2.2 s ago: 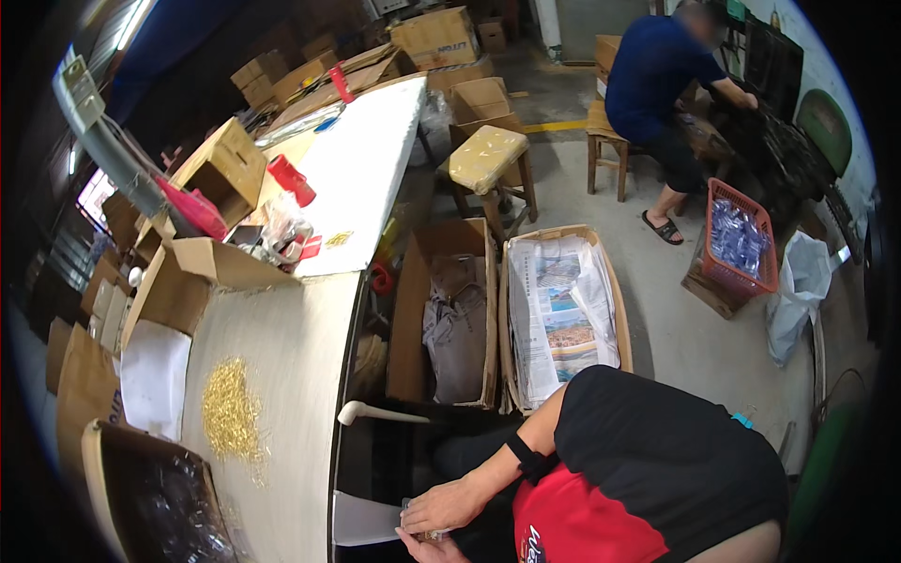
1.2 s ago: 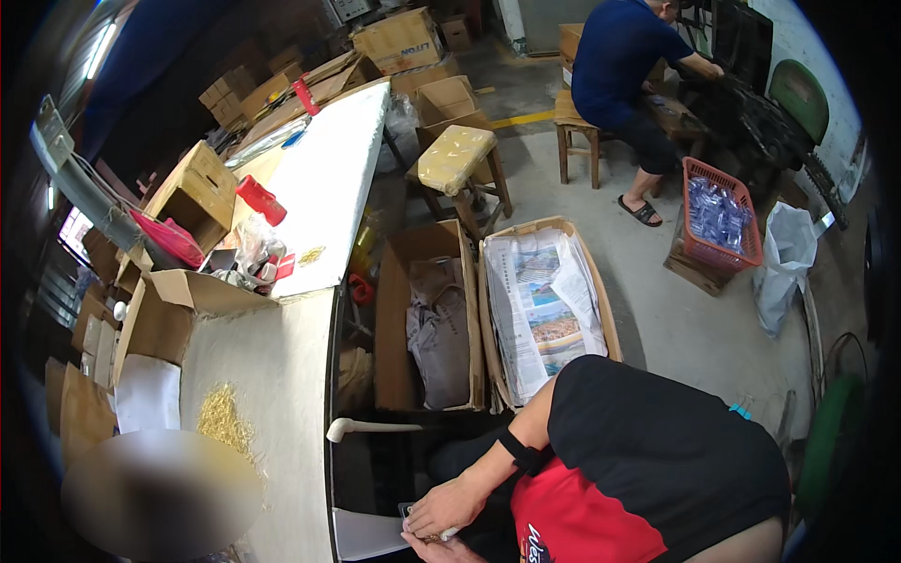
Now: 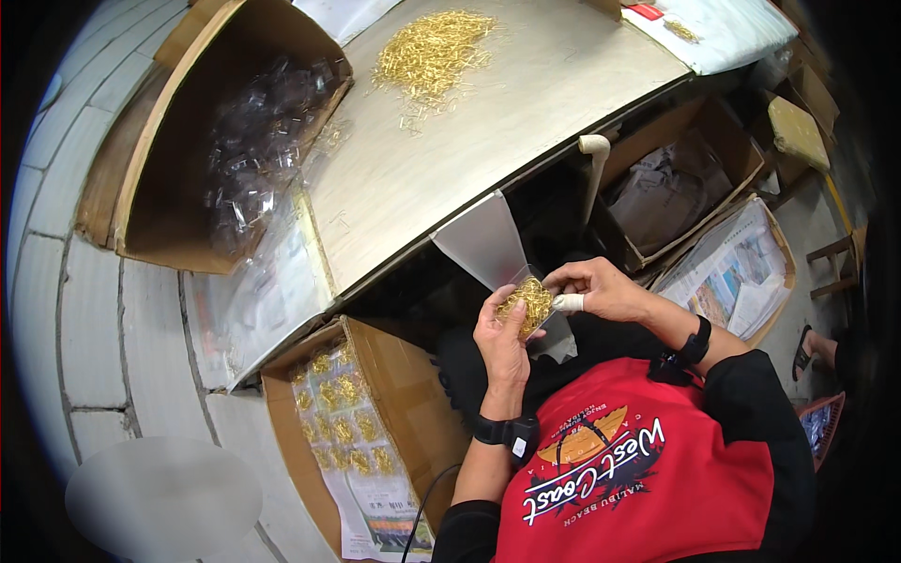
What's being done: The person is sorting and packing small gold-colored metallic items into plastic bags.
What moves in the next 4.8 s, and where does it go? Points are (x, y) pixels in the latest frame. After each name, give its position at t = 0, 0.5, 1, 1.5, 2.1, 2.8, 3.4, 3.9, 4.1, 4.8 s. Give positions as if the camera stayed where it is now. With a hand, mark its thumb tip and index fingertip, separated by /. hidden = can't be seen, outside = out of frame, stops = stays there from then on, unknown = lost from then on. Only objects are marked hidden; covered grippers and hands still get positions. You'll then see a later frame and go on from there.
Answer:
small clear plastic box of gold clips: (527, 305) (520, 307) (524, 307) (525, 304) (520, 309) (504, 319) (510, 322) (488, 333) (394, 379) (386, 507)
left hand: (521, 301)/(512, 286) (515, 307)/(506, 292) (523, 310)/(511, 294) (521, 308)/(510, 292) (496, 306)/(503, 290) (473, 315)/(493, 295) (471, 321)/(492, 302) (450, 331)/(473, 311) (357, 388)/(373, 366) (398, 495)/(400, 494)
right hand: (555, 307)/(544, 290) (550, 297)/(552, 297) (548, 290)/(550, 295) (544, 287)/(550, 286) (548, 293)/(548, 280) (540, 344)/(510, 323) (541, 314)/(541, 312) (497, 347)/(461, 303) (475, 324)/(441, 287) (514, 331)/(486, 317)

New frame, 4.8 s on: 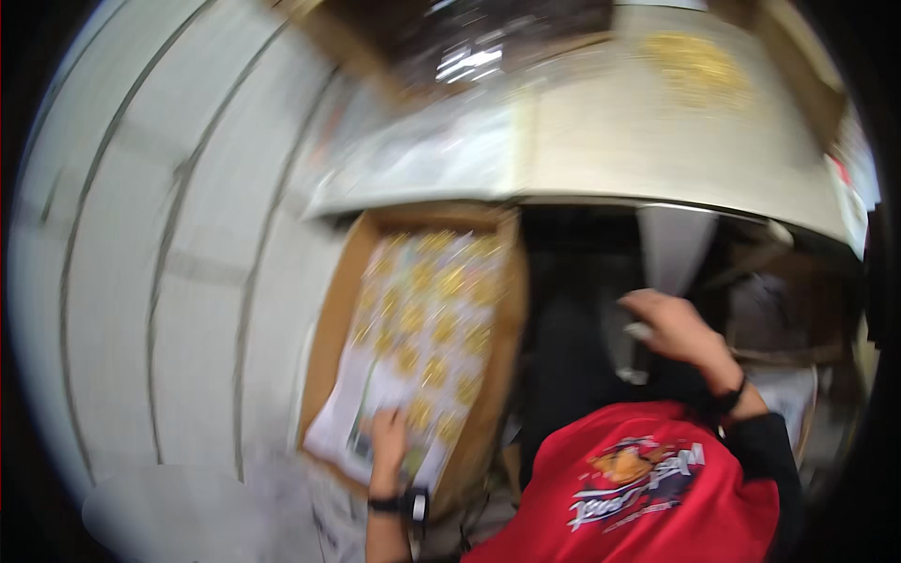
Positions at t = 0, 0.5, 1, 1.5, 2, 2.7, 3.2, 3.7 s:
white pickup stick with mesh-wrapped magnet head: (753, 256) (753, 256) (753, 258) (750, 392) (726, 495) outside (749, 536) (745, 543)
left hand: (404, 414)/(404, 414) (408, 337)/(408, 321) (555, 267)/(560, 252) (516, 341)/(521, 330) (675, 312)/(664, 307) (696, 318)/(682, 314) (692, 320)/(678, 316) unknown
right hand: (641, 331)/(628, 304) (717, 178)/(713, 164) (742, 254)/(758, 244) (741, 372)/(734, 372) (725, 485)/(718, 489) outside (756, 544)/(751, 546) (756, 550)/(748, 551)

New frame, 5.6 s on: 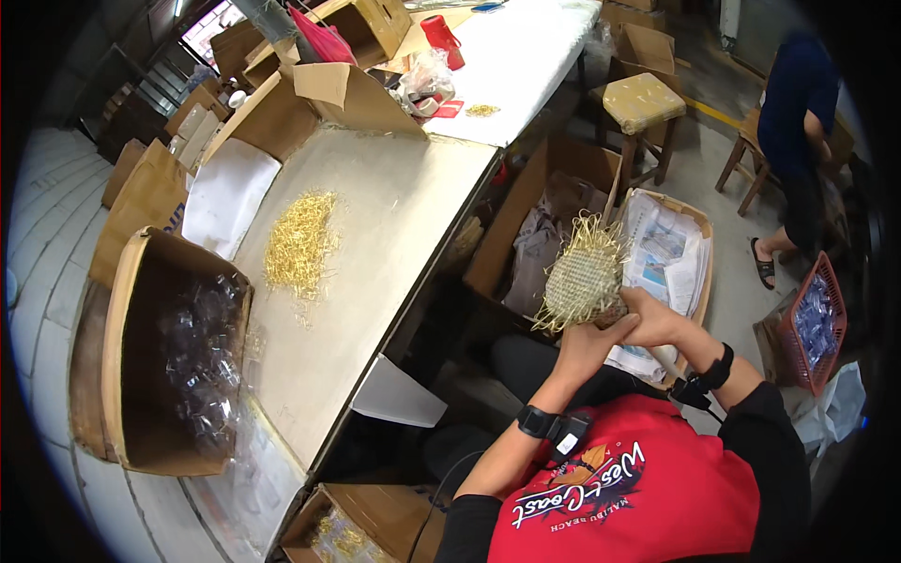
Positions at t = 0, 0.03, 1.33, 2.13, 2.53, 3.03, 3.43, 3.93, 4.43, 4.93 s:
white pickup stick with mesh-wrapped magnet head: (641, 338) (642, 344) (633, 358) (654, 326) (729, 332) (826, 346) (819, 436) (771, 503) hidden hidden
tangled bunch of gold clips: (583, 267) (585, 269) (522, 318) (470, 329) (376, 321) (263, 297) hidden hidden hidden hidden
left hand: (627, 319)/(619, 308) (624, 326)/(616, 314) (540, 334)/(526, 307) (477, 321)/(482, 327) (346, 297)/(354, 289) (268, 277)/(276, 277) (328, 225)/(334, 223) (378, 168)/(382, 164) (383, 171)/(386, 163) (387, 171)/(389, 159)
right hand: (608, 338)/(595, 291) (603, 342)/(591, 297) (580, 375)/(558, 348) (608, 362)/(603, 344) (654, 372)/(651, 353) (693, 407)/(695, 398) (706, 461)/(707, 459) (715, 519)/(716, 520) (711, 444)/(715, 443) (619, 309)/(617, 304)

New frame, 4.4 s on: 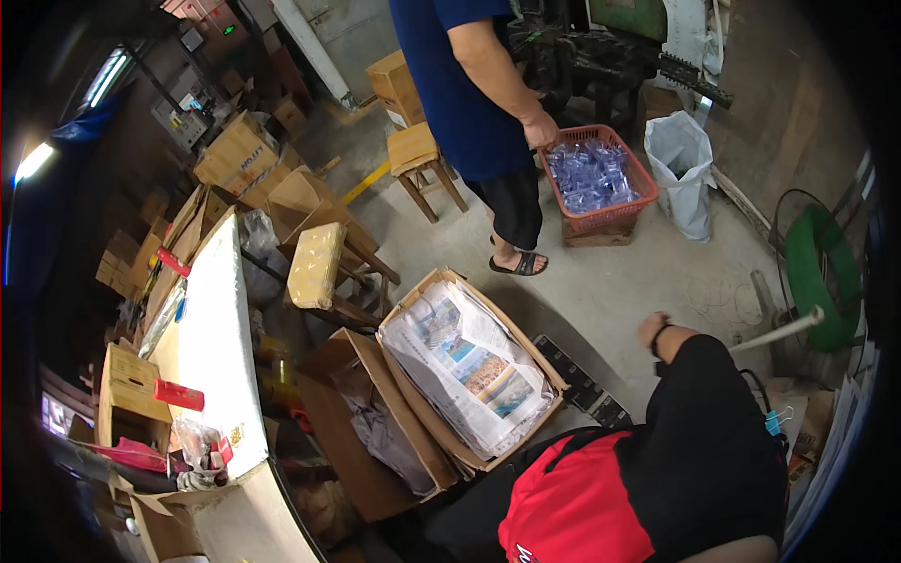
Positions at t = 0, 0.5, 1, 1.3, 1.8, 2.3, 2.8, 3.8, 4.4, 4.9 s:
left hand: (247, 527)/(242, 519) (247, 528)/(239, 519) (258, 543)/(246, 533) outside outside outside outside outside outside outside
right hand: (644, 343)/(646, 336) (452, 432)/(448, 429) (496, 417)/(492, 417) (528, 401)/(524, 400) (363, 502)/(354, 506) outside outside outside outside outside

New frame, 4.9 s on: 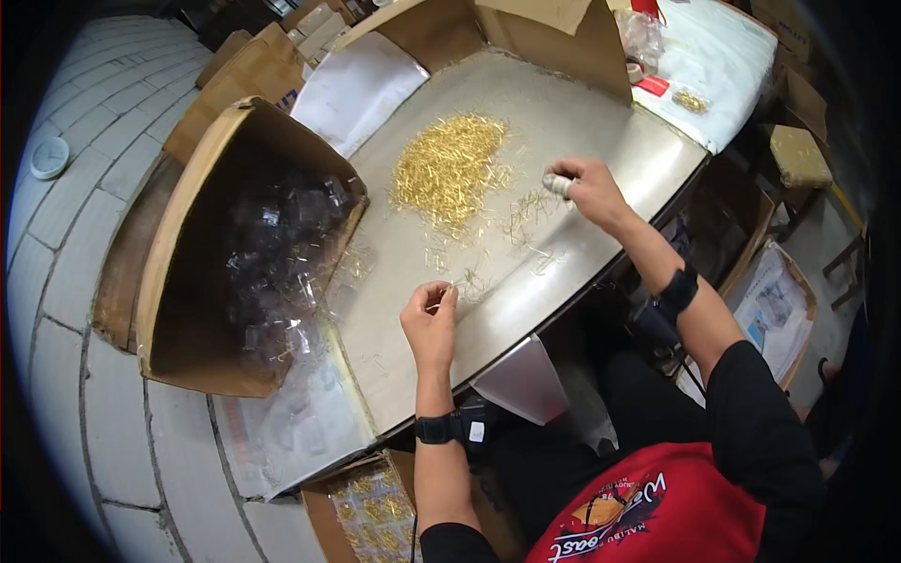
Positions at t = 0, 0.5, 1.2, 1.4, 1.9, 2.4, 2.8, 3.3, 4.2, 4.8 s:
tangled bunch of gold clips: (518, 232) (528, 235) (507, 253) (506, 252) (536, 242) (535, 243) (535, 242) (537, 241) (534, 232) (534, 232)
left hand: (451, 288)/(450, 289) (488, 304)/(482, 283) (473, 318)/(472, 309) stops
right hand: (545, 184)/(544, 183) (574, 170)/(573, 170) (522, 237)/(515, 231) (504, 247)/(500, 241) (521, 226)/(520, 225) (561, 209)/(556, 203) (556, 234)/(551, 229) (543, 224)/(542, 220) (581, 217)/(571, 210) (620, 243)/(614, 239)

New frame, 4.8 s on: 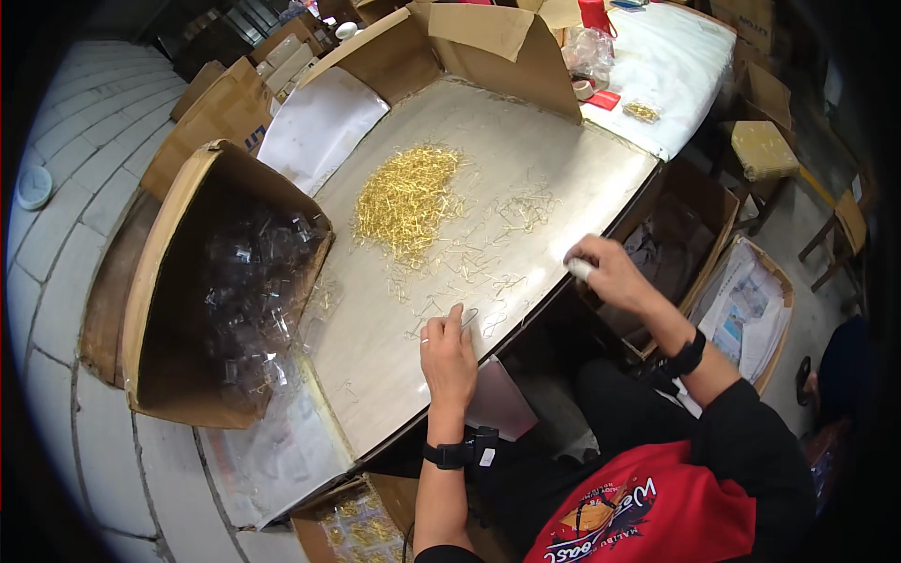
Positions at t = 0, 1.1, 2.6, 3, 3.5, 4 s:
cardboard box lined with newspaper: (735, 317) (735, 317) (735, 317) (735, 317) (735, 317) (801, 368)
left hand: (467, 328)/(464, 315) (484, 361)/(473, 347) (564, 368)/(567, 365) (598, 387)/(602, 377) unknown
right hand: (576, 260)/(570, 257) (551, 210)/(542, 203) (580, 378)/(575, 369) (613, 378)/(612, 374) (812, 425)/(813, 426) (745, 423)/(745, 420)

